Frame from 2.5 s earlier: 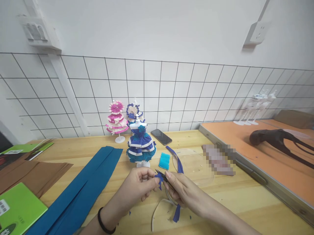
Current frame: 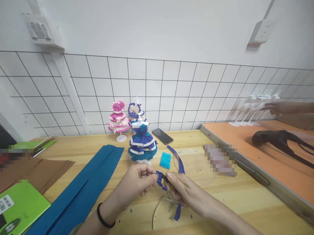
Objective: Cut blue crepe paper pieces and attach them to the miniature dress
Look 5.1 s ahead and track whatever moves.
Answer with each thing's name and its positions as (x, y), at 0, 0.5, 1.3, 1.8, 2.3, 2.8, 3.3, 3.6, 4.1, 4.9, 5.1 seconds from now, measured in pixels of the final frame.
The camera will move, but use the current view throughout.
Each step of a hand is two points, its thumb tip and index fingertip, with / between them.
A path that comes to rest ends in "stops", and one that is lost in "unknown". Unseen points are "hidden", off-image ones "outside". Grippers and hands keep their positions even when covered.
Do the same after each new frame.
left hand: (160, 175)/(156, 179) (160, 174)/(158, 179) (161, 177)/(159, 182) (161, 177)/(159, 183) (161, 177)/(158, 184) (160, 177)/(159, 185) (161, 177)/(159, 184) (161, 177)/(159, 182) (161, 174)/(158, 180) stops

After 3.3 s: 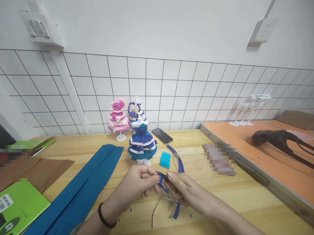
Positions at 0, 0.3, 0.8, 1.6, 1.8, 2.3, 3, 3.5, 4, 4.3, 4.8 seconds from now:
small blue crepe paper piece: (161, 180) (161, 179) (161, 177) (160, 178) (160, 178) (160, 178) (160, 174) stops
left hand: (160, 176)/(159, 183) (161, 176)/(159, 182) (160, 173)/(158, 180) (161, 174)/(158, 178) (160, 174)/(157, 179) (160, 175)/(157, 181) (156, 165)/(157, 177) (161, 173)/(158, 180) (160, 170)/(158, 180) (160, 172)/(159, 180) (159, 175)/(157, 182)

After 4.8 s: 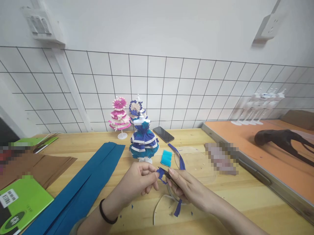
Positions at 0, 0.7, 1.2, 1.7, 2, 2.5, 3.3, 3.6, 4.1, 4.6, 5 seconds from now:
black thread snips: (167, 174) (168, 173) (180, 166) (177, 169) (178, 168) (176, 170) (178, 166) (180, 161) (179, 162) (178, 164) (177, 168)
small blue crepe paper piece: (160, 173) (160, 171) (156, 166) (165, 177) (165, 177) (164, 179) (167, 176) (168, 170) (167, 169) (165, 171) (165, 171)
left hand: (161, 173)/(159, 180) (160, 171)/(158, 175) (157, 166)/(154, 171) (167, 177)/(164, 182) (163, 172)/(162, 184) (164, 175)/(164, 183) (169, 180)/(166, 186) (162, 178)/(160, 164) (168, 172)/(168, 181) (168, 175)/(165, 170) (169, 174)/(167, 179)
right hand: (171, 168)/(173, 189) (171, 167)/(173, 188) (174, 172)/(172, 176) (167, 175)/(169, 178) (167, 172)/(169, 177) (166, 176)/(168, 179) (168, 170)/(171, 175) (169, 164)/(172, 169) (167, 166)/(170, 172) (166, 167)/(170, 173) (166, 169)/(167, 174)

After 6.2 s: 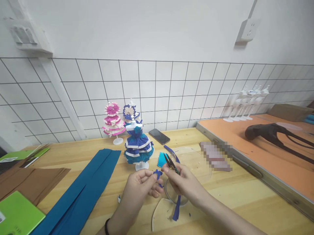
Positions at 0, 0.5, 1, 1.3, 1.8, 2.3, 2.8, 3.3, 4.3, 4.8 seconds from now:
black thread snips: (171, 164) (164, 178) (164, 177) (162, 175) (161, 174) (161, 176) stops
small blue crepe paper piece: (158, 174) (151, 168) (156, 173) (157, 174) stops
left hand: (162, 173)/(160, 180) (151, 167)/(153, 170) (158, 173)/(159, 179) (160, 174)/(159, 181) (159, 174)/(161, 182) (159, 175)/(159, 184) stops
right hand: (164, 166)/(164, 172) (166, 169)/(165, 189) (166, 168)/(168, 189) (166, 169)/(166, 189) (165, 170)/(168, 191) (165, 172)/(169, 192) (165, 173)/(170, 193) (166, 175)/(172, 195) stops

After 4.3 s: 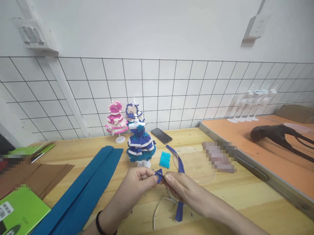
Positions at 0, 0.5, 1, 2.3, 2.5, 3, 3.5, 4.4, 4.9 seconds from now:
black thread snips: (163, 177) (163, 177) (163, 176) (163, 176) (163, 176) (163, 176) (166, 176) (175, 174) (176, 174)
small blue crepe paper piece: (159, 176) (159, 175) (159, 174) (160, 175) (160, 175) (160, 174) (157, 174) (164, 183) (166, 187)
left hand: (161, 177)/(160, 185) (160, 175)/(160, 183) (161, 176)/(161, 182) (161, 178)/(161, 183) (161, 178)/(161, 183) (163, 178)/(163, 182) (157, 171)/(158, 177) (167, 182)/(165, 189) (169, 183)/(168, 191)
right hand: (167, 174)/(174, 192) (166, 175)/(174, 192) (166, 178)/(170, 190) (166, 179)/(171, 188) (167, 179)/(172, 189) (167, 179)/(173, 188) (170, 170)/(172, 191) (167, 181)/(168, 189) (170, 182)/(170, 193)

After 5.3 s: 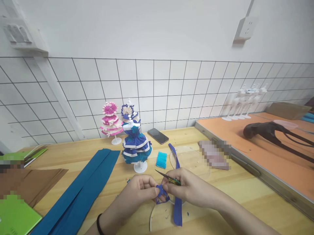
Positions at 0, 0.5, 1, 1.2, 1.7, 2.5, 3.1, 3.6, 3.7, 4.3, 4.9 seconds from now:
black thread snips: (170, 178) (169, 179) (168, 181) (168, 179) (168, 181) (171, 178) (172, 166) (168, 174) (168, 174) (169, 172) (169, 170)
small blue crepe paper piece: (160, 191) (159, 191) (160, 194) (160, 192) (160, 195) (158, 187) (155, 179) (158, 182) stops
left hand: (162, 190)/(162, 195) (162, 190)/(162, 193) (162, 186)/(162, 195) (162, 188)/(162, 196) (162, 191)/(161, 196) (158, 183)/(157, 190) (157, 176)/(157, 184) (161, 180)/(160, 188) (161, 180)/(160, 188) (156, 173)/(160, 184) (159, 180)/(160, 185)
right hand: (167, 187)/(164, 196) (163, 185)/(164, 197) (165, 188)/(167, 195) (164, 188)/(163, 196) (164, 193)/(162, 200) (164, 186)/(163, 193) (164, 171)/(165, 178) (161, 183)/(163, 189) (161, 182)/(163, 188) (162, 181)/(164, 187) (160, 178)/(164, 186)

